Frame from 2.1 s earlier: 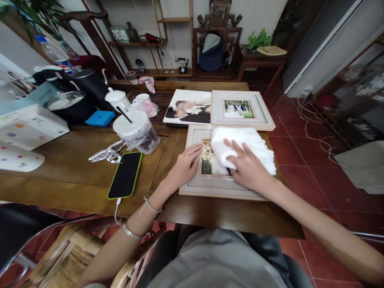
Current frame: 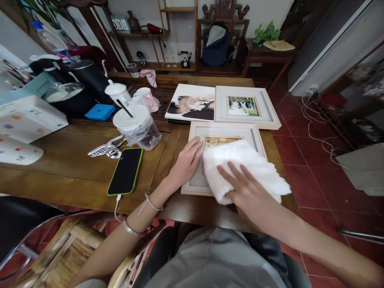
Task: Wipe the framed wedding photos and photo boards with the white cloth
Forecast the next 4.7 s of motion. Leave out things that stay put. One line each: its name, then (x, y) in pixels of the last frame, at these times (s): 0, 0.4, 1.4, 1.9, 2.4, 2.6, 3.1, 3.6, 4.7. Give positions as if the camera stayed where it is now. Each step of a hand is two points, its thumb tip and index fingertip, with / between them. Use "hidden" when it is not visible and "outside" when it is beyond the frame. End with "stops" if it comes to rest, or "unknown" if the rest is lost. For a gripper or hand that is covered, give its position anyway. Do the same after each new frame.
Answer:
white cloth: (243, 170) (272, 167) (271, 133) (226, 132) (258, 134) (272, 137) (257, 125) (265, 167) (262, 164)
left hand: (202, 151)/(206, 144) (204, 155)/(208, 144) (205, 157)/(208, 151) (205, 157)/(210, 150) (205, 157)/(208, 151) (205, 156)/(209, 150) (205, 156)/(209, 150) (204, 156)/(208, 150) (203, 153)/(208, 146)
right hand: (236, 198)/(226, 197) (284, 190)/(274, 197) (277, 149)/(263, 153) (216, 147)/(212, 142) (259, 151)/(249, 156) (284, 151)/(280, 158) (260, 140)/(252, 143) (259, 190)/(245, 189) (257, 186)/(241, 183)

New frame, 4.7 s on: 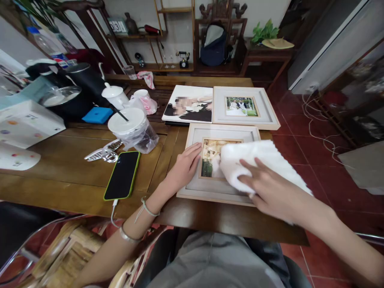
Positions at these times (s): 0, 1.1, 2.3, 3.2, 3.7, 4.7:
white cloth: (261, 166) (265, 181) (265, 174) (255, 134) (261, 194) (255, 201)
right hand: (256, 190)/(240, 186) (259, 203)/(244, 203) (255, 196)/(239, 194) (243, 151)/(233, 146) (255, 224)/(236, 223) (256, 238)/(234, 236)

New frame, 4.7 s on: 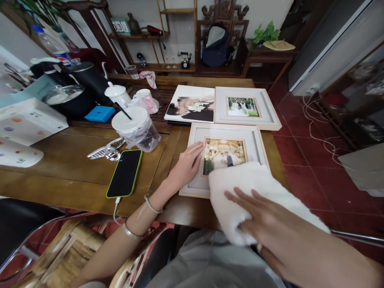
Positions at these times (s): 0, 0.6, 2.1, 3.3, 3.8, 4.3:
white cloth: (257, 200) (246, 134) (240, 136) (241, 166) (267, 182) (284, 135)
right hand: (257, 235)/(236, 234) (237, 150)/(227, 144) (226, 153)/(218, 146) (228, 188)/(222, 188) (243, 201)/(240, 206) (274, 152)/(286, 162)

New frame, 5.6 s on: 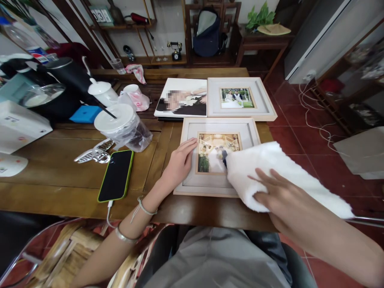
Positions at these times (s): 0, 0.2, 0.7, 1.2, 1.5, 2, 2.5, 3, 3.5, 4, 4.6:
white cloth: (276, 178) (280, 178) (259, 127) (263, 182) (258, 140) (254, 139) (258, 173) (249, 120) (253, 155) (245, 160) (242, 140)
right hand: (273, 205)/(254, 204) (309, 193)/(295, 204) (256, 143)/(246, 142) (281, 215)/(259, 217) (250, 159)/(241, 155) (248, 163)/(237, 161) (265, 206)/(257, 216) (242, 138)/(232, 135) (258, 180)/(240, 185) (246, 187)/(229, 190) (238, 161)/(223, 161)

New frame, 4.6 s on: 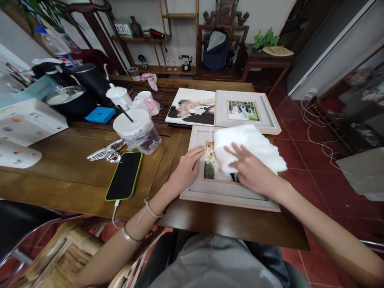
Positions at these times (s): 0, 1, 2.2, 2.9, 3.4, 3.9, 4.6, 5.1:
white cloth: (247, 150) (248, 135) (242, 138) (242, 172) (225, 169) (264, 175) (221, 116) (263, 136)
left hand: (198, 159)/(209, 151) (198, 159)/(209, 151) (197, 159)/(208, 152) (198, 159)/(209, 151) (198, 153)/(204, 144) (204, 160)/(208, 151) stops
right hand: (243, 171)/(228, 169) (238, 151)/(229, 148) (232, 156)/(224, 153) (254, 191)/(236, 191) (217, 195)/(204, 191) (277, 205)/(263, 211) (224, 142)/(213, 138) (271, 151)/(256, 155)

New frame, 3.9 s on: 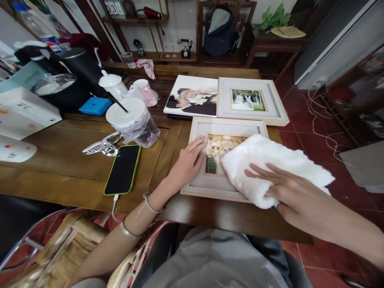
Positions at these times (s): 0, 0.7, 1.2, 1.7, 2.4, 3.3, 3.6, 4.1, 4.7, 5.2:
white cloth: (270, 170) (225, 106) (270, 127) (278, 144) (265, 126) (252, 136) (245, 131) (257, 194) (261, 129) (249, 156)
right hand: (283, 201)/(267, 207) (227, 135)/(215, 130) (278, 144)/(261, 148) (278, 167)/(260, 169) (259, 145)/(246, 138) (242, 150)/(232, 144) (231, 147)/(220, 141) (271, 232)/(244, 234) (259, 152)/(242, 146) (248, 182)/(229, 178)

